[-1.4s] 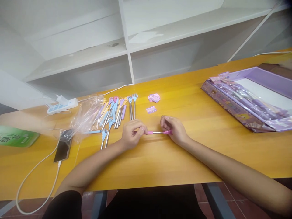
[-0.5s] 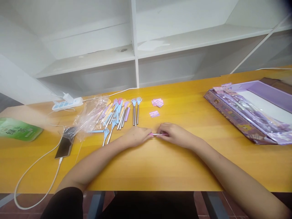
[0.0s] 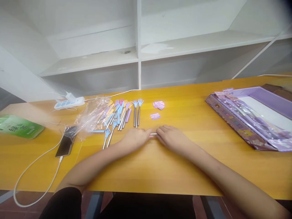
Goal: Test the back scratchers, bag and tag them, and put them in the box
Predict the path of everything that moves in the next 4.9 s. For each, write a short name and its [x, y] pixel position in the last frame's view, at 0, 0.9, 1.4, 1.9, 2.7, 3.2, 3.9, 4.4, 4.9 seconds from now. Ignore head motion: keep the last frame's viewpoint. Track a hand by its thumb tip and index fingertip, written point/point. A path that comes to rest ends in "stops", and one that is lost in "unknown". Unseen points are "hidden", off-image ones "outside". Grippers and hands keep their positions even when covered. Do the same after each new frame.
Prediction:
pink telescopic back scratcher: [153, 134] [166, 135] [168, 134] [167, 135] [148, 128] [149, 134] [148, 128] [158, 128] [163, 137]
left hand: [151, 137]/[146, 136] [99, 136]/[97, 136] [98, 134]/[93, 136] [100, 136]/[94, 137] [142, 130]/[137, 130] [144, 137]/[140, 136] [136, 130]/[131, 131] [106, 129]/[104, 131] [102, 136]/[99, 136]
right hand: [159, 135]/[161, 137] [224, 135]/[239, 140] [230, 132]/[249, 139] [223, 133]/[242, 139] [160, 126]/[158, 128] [151, 132]/[151, 133] [160, 127]/[161, 129] [210, 123]/[211, 129] [221, 133]/[237, 141]

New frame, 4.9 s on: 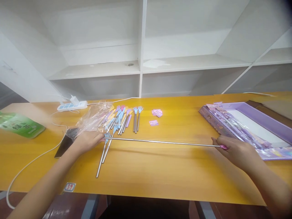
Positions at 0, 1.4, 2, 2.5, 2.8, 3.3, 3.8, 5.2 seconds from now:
pink telescopic back scratcher: [161, 142] [180, 140] [154, 146] [148, 150] [148, 147] [154, 142] [164, 144] [155, 133]
left hand: [103, 139]/[100, 139] [106, 136]/[110, 132] [149, 148]/[147, 146] [141, 151]/[138, 152] [142, 149]/[137, 148] [118, 140]/[113, 141] [105, 141]/[100, 142] [126, 135]/[122, 136]

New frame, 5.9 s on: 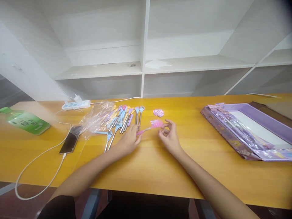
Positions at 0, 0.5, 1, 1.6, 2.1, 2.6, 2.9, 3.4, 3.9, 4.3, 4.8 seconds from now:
pink telescopic back scratcher: [147, 130] [158, 133] [165, 130] [163, 134] [166, 134] [187, 126] [190, 123] [171, 130] [168, 133] [157, 136] [159, 135]
clear plastic sleeve bag: hidden hidden hidden [130, 127] [136, 130] [161, 126] [164, 117] [167, 121] [145, 118] [147, 137] [148, 140]
right hand: [158, 132]/[162, 122] [159, 127]/[156, 133] [165, 123]/[163, 131] [156, 134]/[155, 132] [157, 136]/[159, 137] [181, 125]/[183, 128] [194, 117]/[188, 121] [163, 125]/[165, 126] [161, 127]/[161, 126] [149, 138]/[150, 131] [152, 133]/[151, 130]

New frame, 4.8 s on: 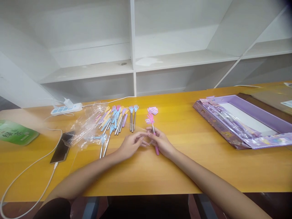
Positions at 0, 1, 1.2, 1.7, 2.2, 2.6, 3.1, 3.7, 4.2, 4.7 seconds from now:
pink telescopic back scratcher: [154, 134] [158, 132] [159, 133] [157, 134] [158, 131] [157, 133] [153, 136] [148, 136] [140, 125] [137, 128]
clear plastic sleeve bag: [143, 140] [145, 135] [140, 130] [123, 130] [118, 122] [118, 122] [120, 121] [121, 123] [115, 116] [115, 118]
left hand: [146, 139]/[149, 135] [143, 151]/[151, 141] [144, 144]/[142, 120] [143, 139]/[142, 127] [134, 126]/[131, 118] [135, 128]/[133, 117] [139, 134]/[138, 123] [141, 132]/[139, 127] [131, 124]/[127, 112] [134, 127]/[129, 118]
right hand: [147, 133]/[146, 130] [152, 133]/[151, 135] [152, 134]/[154, 136] [148, 134]/[151, 135] [159, 130]/[155, 135] [155, 134]/[152, 140] [153, 136]/[150, 142] [150, 142]/[146, 130] [155, 130]/[155, 131] [152, 134]/[151, 134]

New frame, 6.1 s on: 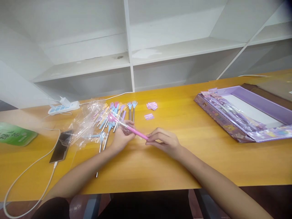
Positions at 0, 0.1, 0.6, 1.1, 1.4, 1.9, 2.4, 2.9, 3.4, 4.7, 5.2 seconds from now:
pink telescopic back scratcher: [128, 127] [127, 128] [126, 127] [131, 121] [134, 121] [132, 123] [133, 124] [134, 125] [133, 126] [141, 124] [140, 125]
clear plastic sleeve bag: [114, 119] [116, 119] [122, 123] [129, 118] [133, 119] [131, 122] [132, 123] [131, 121] [131, 123] [140, 120] [139, 121]
left hand: [137, 133]/[133, 125] [141, 138]/[137, 129] [143, 143]/[141, 136] [147, 151]/[148, 140] [137, 130]/[140, 126] [135, 127]/[136, 125] [136, 128]/[137, 127] [140, 132]/[139, 132] [142, 135]/[141, 134] [146, 145]/[143, 141] [144, 139]/[140, 139]
right hand: [149, 143]/[147, 142] [147, 144]/[145, 143] [149, 144]/[143, 144] [146, 146]/[139, 140] [148, 146]/[139, 143] [148, 144]/[140, 140] [148, 144]/[144, 144] [148, 142]/[148, 143] [147, 138]/[151, 141] [146, 138]/[148, 138] [145, 139]/[147, 139]

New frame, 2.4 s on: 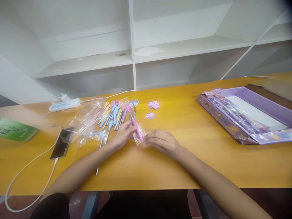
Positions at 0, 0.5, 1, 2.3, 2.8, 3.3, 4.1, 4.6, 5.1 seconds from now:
pink telescopic back scratcher: [134, 123] [135, 123] [135, 125] [142, 123] [141, 124] [142, 124] [149, 137] [146, 148] [147, 150]
clear plastic sleeve bag: [133, 121] [132, 119] [132, 122] [141, 119] [140, 120] [141, 119] [149, 133] [145, 144] [145, 147]
left hand: [137, 127]/[138, 126] [141, 131]/[140, 130] [143, 134]/[142, 133] [147, 144]/[144, 140] [145, 138]/[141, 138] [146, 144]/[140, 139] [145, 139]/[151, 130] [133, 124]/[136, 116] [134, 125]/[136, 118]
right hand: [149, 143]/[145, 143] [149, 141]/[150, 142] [149, 137]/[152, 140] [147, 137]/[149, 137] [146, 138]/[148, 138] [146, 139]/[148, 139] [146, 136]/[145, 135] [142, 149]/[140, 145] [143, 152]/[141, 149]

